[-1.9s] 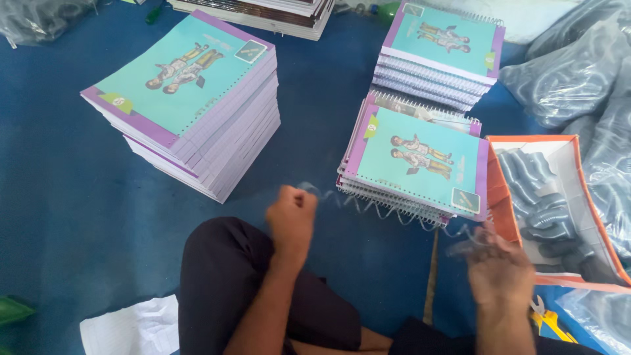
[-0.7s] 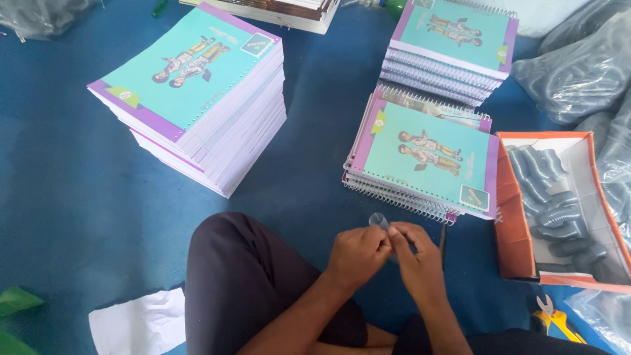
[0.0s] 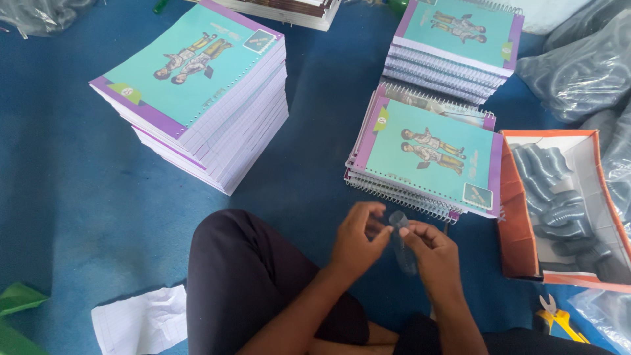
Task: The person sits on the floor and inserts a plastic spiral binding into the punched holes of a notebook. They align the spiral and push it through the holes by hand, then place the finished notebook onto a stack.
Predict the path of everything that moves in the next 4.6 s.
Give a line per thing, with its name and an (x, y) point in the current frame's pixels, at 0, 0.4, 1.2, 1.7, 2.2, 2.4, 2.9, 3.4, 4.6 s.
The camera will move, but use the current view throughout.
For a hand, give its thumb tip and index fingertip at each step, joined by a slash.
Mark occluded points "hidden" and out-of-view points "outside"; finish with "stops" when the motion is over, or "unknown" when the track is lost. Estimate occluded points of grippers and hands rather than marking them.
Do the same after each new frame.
clear plastic spiral coil: (402, 242) (410, 248) (416, 213) (401, 210) (401, 212) (406, 209) (382, 226) (376, 223) (376, 226)
left hand: (389, 229)/(382, 209) (394, 240)/(396, 231) (317, 179)/(323, 170) (252, 171)/(255, 167) (244, 170)/(245, 167) (286, 165)/(288, 166) (365, 219)/(376, 212) (384, 238)/(384, 217) (387, 230)/(396, 223)
right hand: (404, 233)/(403, 227) (408, 236)/(407, 233) (479, 233)/(469, 230) (532, 239)/(521, 235) (543, 244)/(533, 242) (493, 231)/(487, 228) (393, 235)/(393, 237) (387, 234)/(400, 228) (386, 240)/(388, 214)

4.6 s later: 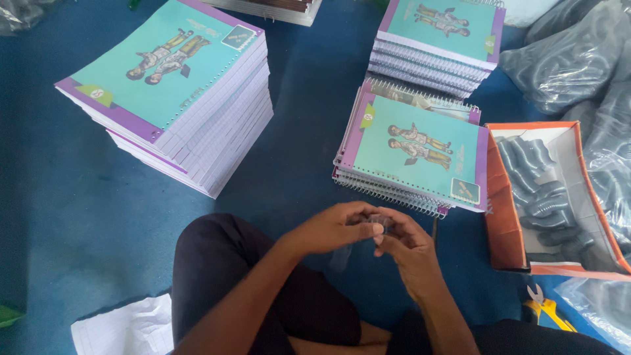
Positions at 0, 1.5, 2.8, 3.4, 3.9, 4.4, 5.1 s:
clear plastic spiral coil: (367, 224) (323, 168) (322, 167) (308, 183) (308, 186) stops
bunch of plastic spiral coils: (527, 166) (527, 166) (527, 166) (527, 166) (527, 166) (524, 148) (542, 154)
left hand: (378, 228)/(386, 220) (332, 175)/(333, 160) (338, 165)/(339, 172) (341, 166)/(339, 169) (342, 167)/(342, 169) (343, 168)/(342, 174) (343, 169)/(341, 177)
right hand: (377, 237)/(378, 211) (343, 175)/(337, 179) (347, 171)/(337, 177) (503, 156)/(488, 156) (511, 165)/(565, 150) (496, 160)/(554, 147) (527, 165)/(548, 159)

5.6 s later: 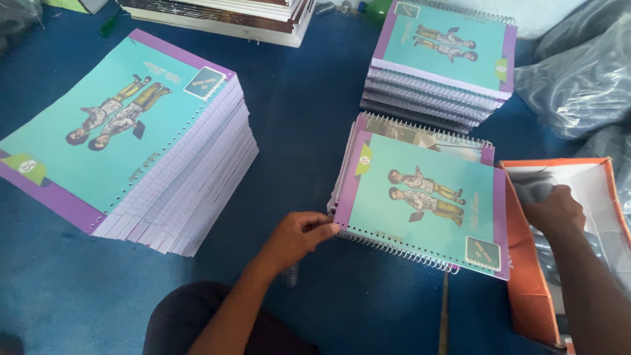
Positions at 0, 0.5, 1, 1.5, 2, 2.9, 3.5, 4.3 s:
clear plastic spiral coil: (296, 251) (294, 252) (294, 256) (292, 258) (290, 260) (293, 258) (294, 256) (312, 253)
bunch of plastic spiral coils: (538, 195) (575, 201) (575, 212) (252, 264) (90, 275) (3, 321) stops
teal and purple punched notebook: (423, 199) (422, 199) (423, 201) (416, 202) (405, 203) (416, 201) (422, 206) (424, 206)
left hand: (336, 227)/(335, 231) (335, 226)/(336, 231) (337, 228)/(338, 229) (328, 223)/(325, 223) (328, 228)/(326, 230) (332, 228)/(330, 229) (331, 227)/(332, 223) (333, 220)/(337, 233)
right hand: (510, 203)/(556, 201) (554, 204)/(574, 207) (587, 205)/(577, 192) (242, 264)/(245, 240) (440, 179)/(426, 174) (208, 235)/(198, 226) (346, 249)/(345, 244) (337, 239)/(331, 237)

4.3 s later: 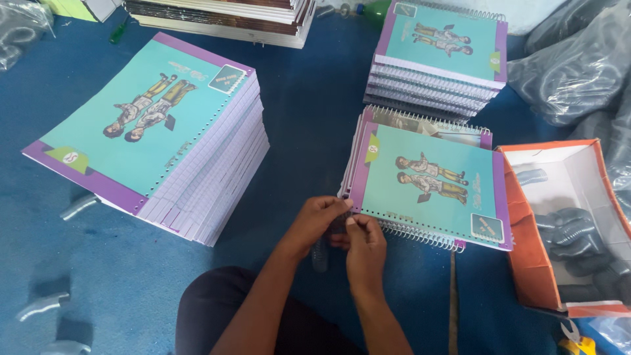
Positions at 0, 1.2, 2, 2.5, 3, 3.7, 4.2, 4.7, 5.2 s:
clear plastic spiral coil: (328, 232) (329, 227) (324, 210) (328, 210) (326, 203) (329, 205) (330, 205) (332, 208) (330, 217)
left hand: (347, 200)/(350, 214) (346, 198)/(348, 214) (340, 203)/(341, 211) (337, 222)/(338, 200) (337, 202)/(340, 196) (342, 206)/(344, 199) (342, 205)/(345, 198) (344, 216)/(343, 193) (344, 201)/(343, 202)
right hand: (351, 218)/(345, 217) (354, 208)/(345, 219) (344, 216)/(346, 205) (348, 208)/(344, 211) (343, 213)/(343, 211) (352, 222)/(352, 221) (358, 215)/(352, 215) (359, 207)/(345, 215) (360, 202)/(346, 208)

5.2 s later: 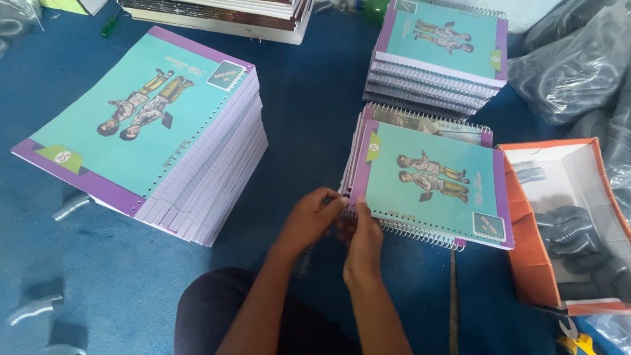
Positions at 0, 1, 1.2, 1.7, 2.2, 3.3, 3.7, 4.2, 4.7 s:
clear plastic spiral coil: (330, 217) (329, 205) (334, 211) (334, 205) (334, 206) (331, 203) (333, 206) (335, 210) (338, 209)
left hand: (345, 200)/(343, 201) (338, 203)/(338, 198) (342, 224)/(342, 199) (345, 212)/(345, 203) (344, 212)/(346, 210) (347, 208)/(340, 200) (344, 216)/(344, 207) (345, 223)/(339, 202) (341, 217)/(343, 202)
right hand: (360, 202)/(346, 207) (353, 211)/(354, 205) (358, 205)/(352, 212) (364, 213)/(349, 212) (363, 210)/(352, 208) (358, 208)/(360, 208) (362, 207)/(355, 204) (358, 210)/(361, 209) (368, 212)/(365, 211)

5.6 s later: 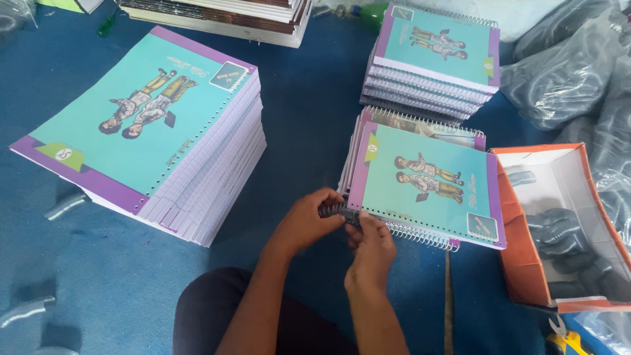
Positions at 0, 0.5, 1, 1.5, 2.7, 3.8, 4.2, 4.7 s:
right hand: (365, 214)/(362, 216) (369, 212)/(363, 214) (370, 209)/(361, 206) (369, 202)/(358, 207) (377, 215)/(359, 212) (374, 206)/(355, 215) (363, 211)/(364, 202) (366, 204)/(358, 213)

